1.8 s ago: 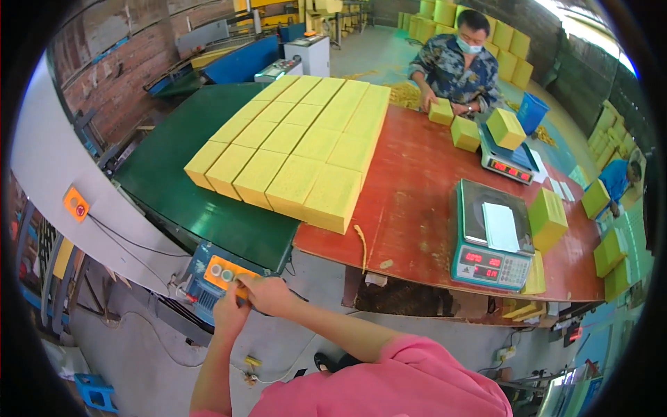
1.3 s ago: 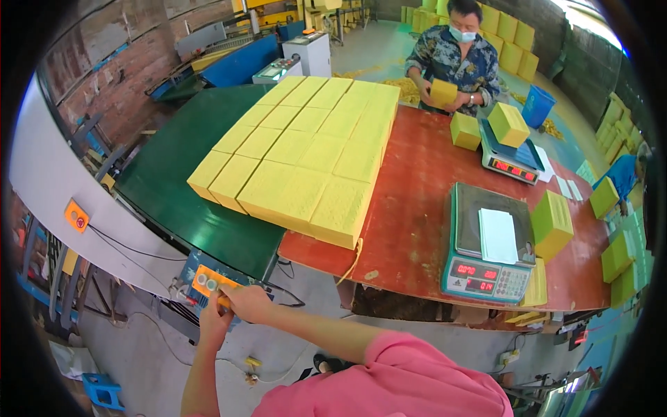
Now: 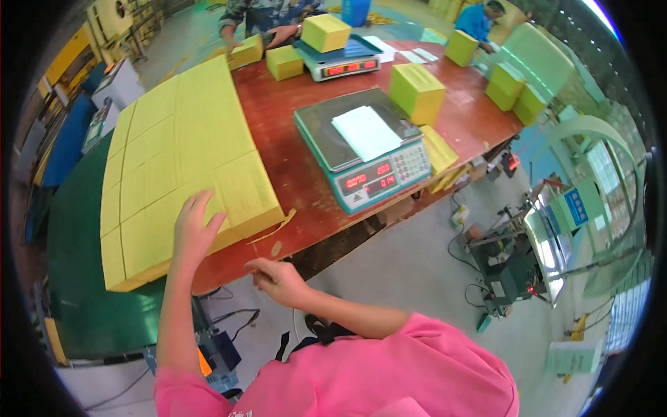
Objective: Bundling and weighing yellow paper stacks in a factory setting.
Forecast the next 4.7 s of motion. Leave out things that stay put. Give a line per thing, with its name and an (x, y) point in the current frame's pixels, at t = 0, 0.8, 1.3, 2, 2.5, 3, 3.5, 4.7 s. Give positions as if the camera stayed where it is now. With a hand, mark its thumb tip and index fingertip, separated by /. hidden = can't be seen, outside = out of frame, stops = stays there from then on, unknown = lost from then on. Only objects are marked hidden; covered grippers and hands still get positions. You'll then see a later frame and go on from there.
stack of white paper sheets: (366, 132) (366, 132) (369, 125) (393, 136) (407, 156) (432, 138) (417, 131) (397, 115)
small yellow paper block: (248, 198) (271, 207) (286, 188) stops
left hand: (217, 215)/(206, 195) (276, 182)/(266, 161) (355, 161)/(362, 136) (381, 178)/(377, 146) (378, 176)/(374, 172) (408, 156)/(401, 152) (397, 145)/(386, 142) (349, 132)/(337, 129)
right hand: (258, 277)/(248, 264) (383, 180)/(379, 172) (388, 154)/(378, 158) (398, 158)/(386, 157) (416, 188)/(405, 182) (430, 153)/(429, 146) (414, 135)/(416, 136) (400, 124)/(404, 121)

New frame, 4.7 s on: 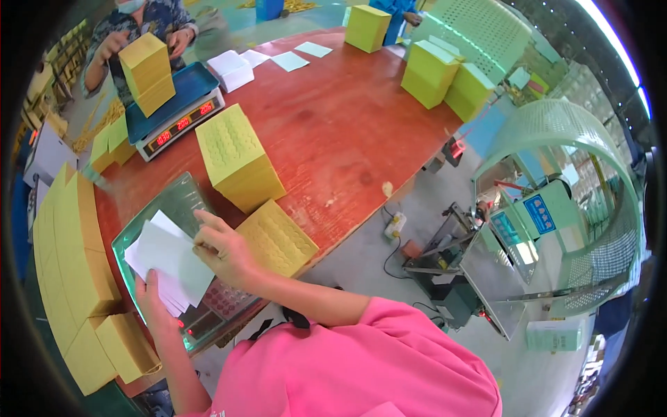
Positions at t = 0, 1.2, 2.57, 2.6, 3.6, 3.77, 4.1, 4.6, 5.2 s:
large yellow paper stack: (429, 75) (429, 75) (425, 168) (431, 178) (493, 284) (493, 285) (493, 285) (499, 287) (502, 285)
stack of white paper sheets: (169, 263) (337, 131) hidden hidden hidden hidden hidden hidden hidden
white paper sheet: hidden (438, 53) (386, 138) (391, 148) (487, 256) (489, 258) hidden hidden hidden
white paper sheet: hidden (448, 115) (466, 219) (473, 230) (510, 309) (507, 308) (505, 302) (512, 306) hidden
left hand: (152, 270)/(149, 256) (436, 40)/(430, 37) (416, 135)/(411, 124) (416, 148)/(412, 136) (491, 253)/(487, 255) (495, 252)/(490, 256) (496, 256)/(492, 258) stops
right hand: (200, 246)/(202, 241) (450, 113)/(448, 110) (471, 210)/(469, 208) (477, 217)/(475, 216) (505, 310)/(504, 308) (502, 308)/(501, 304) (500, 310)/(500, 302) (513, 305)/(512, 298) (520, 308)/(514, 303)

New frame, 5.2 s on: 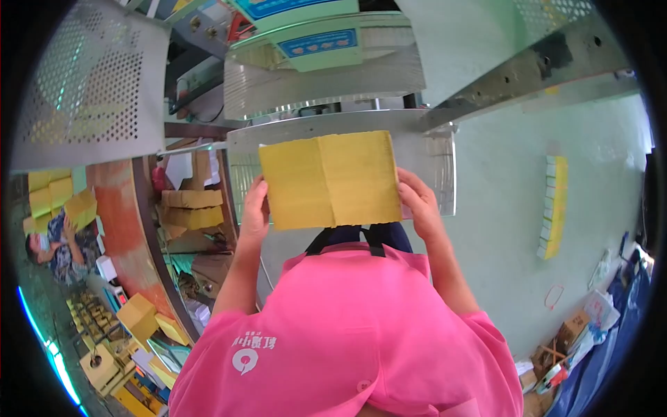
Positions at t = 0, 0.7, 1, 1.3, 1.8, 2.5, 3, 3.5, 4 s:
large yellow paper stack: (330, 179) (334, 181) (333, 181) (331, 181) (332, 181) (339, 146) (380, 126) (365, 126) (367, 126)
left hand: (263, 184)/(275, 174) (261, 179)/(276, 171) (266, 174)/(275, 170) (268, 177)/(275, 172) (268, 172)/(278, 170) (276, 175)/(285, 162) (303, 156)/(319, 141) (297, 148)/(318, 134) (297, 149)/(313, 134)
right hand: (401, 186)/(392, 172) (406, 185)/(398, 169) (403, 187)/(397, 174) (401, 188)/(395, 175) (401, 182)/(394, 172) (402, 146)/(397, 132) (446, 146)/(448, 138) (383, 134)/(395, 82) (367, 127)/(368, 83)

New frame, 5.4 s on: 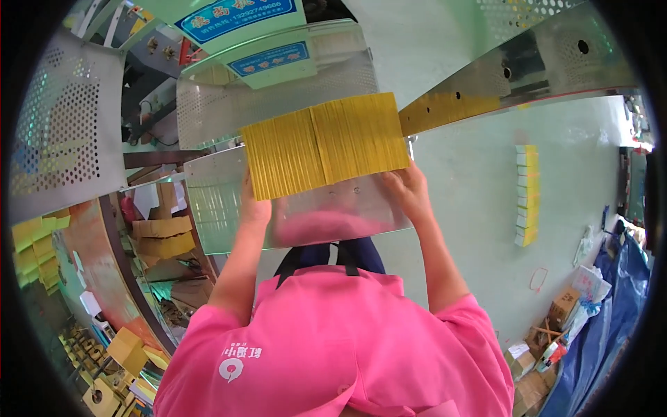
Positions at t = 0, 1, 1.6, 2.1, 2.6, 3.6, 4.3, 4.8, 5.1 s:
large yellow paper stack: (325, 144) (308, 182) (309, 176) (295, 127) (298, 126) (310, 118) (298, 186) (302, 178) (313, 168)
red plastic strap: hidden hidden hidden hidden hidden (311, 106) (297, 176) (300, 168) (313, 158)
left hand: (255, 167)/(263, 152) (232, 182)/(254, 178) (242, 181)/(261, 166) (234, 138)/(250, 126) (245, 139)/(256, 126) (257, 124)/(269, 114) (241, 194)/(240, 184) (247, 188)/(247, 188) (249, 164)/(259, 164)
right hand: (387, 175)/(392, 154) (375, 170)/(367, 168) (376, 159)/(363, 142) (360, 113)/(350, 96) (361, 112)/(345, 95) (362, 115)/(354, 108) (365, 172)/(363, 161) (362, 158)/(361, 160) (361, 155)/(357, 149)

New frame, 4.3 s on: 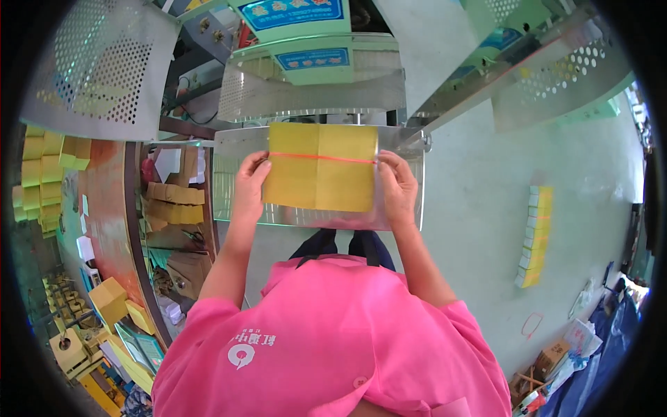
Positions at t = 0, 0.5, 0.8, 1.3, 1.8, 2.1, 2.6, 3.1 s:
large yellow paper stack: (320, 167) (325, 161) (336, 159) (395, 272) (487, 330) (519, 312) (550, 314) (532, 321)
white paper sheet: hidden hidden hidden (428, 289) (481, 351) (513, 328) hidden hidden
red plastic strap: (321, 157) (325, 152) (338, 150) (397, 268) (485, 331) (518, 313) (550, 314) (532, 321)
left hand: (266, 163)/(268, 155) (274, 160)/(273, 160) (279, 143)/(288, 145) (377, 233)/(381, 236) (512, 293)/(503, 299) (541, 282)/(533, 292) (566, 288)/(559, 294) (531, 308)/(532, 311)
right hand: (382, 166)/(382, 157) (382, 155)/(381, 157) (382, 156)/(379, 151) (433, 288)/(432, 278) (494, 346)/(496, 338) (520, 326)/(520, 320) (552, 321)/(550, 318) (540, 315)/(536, 313)

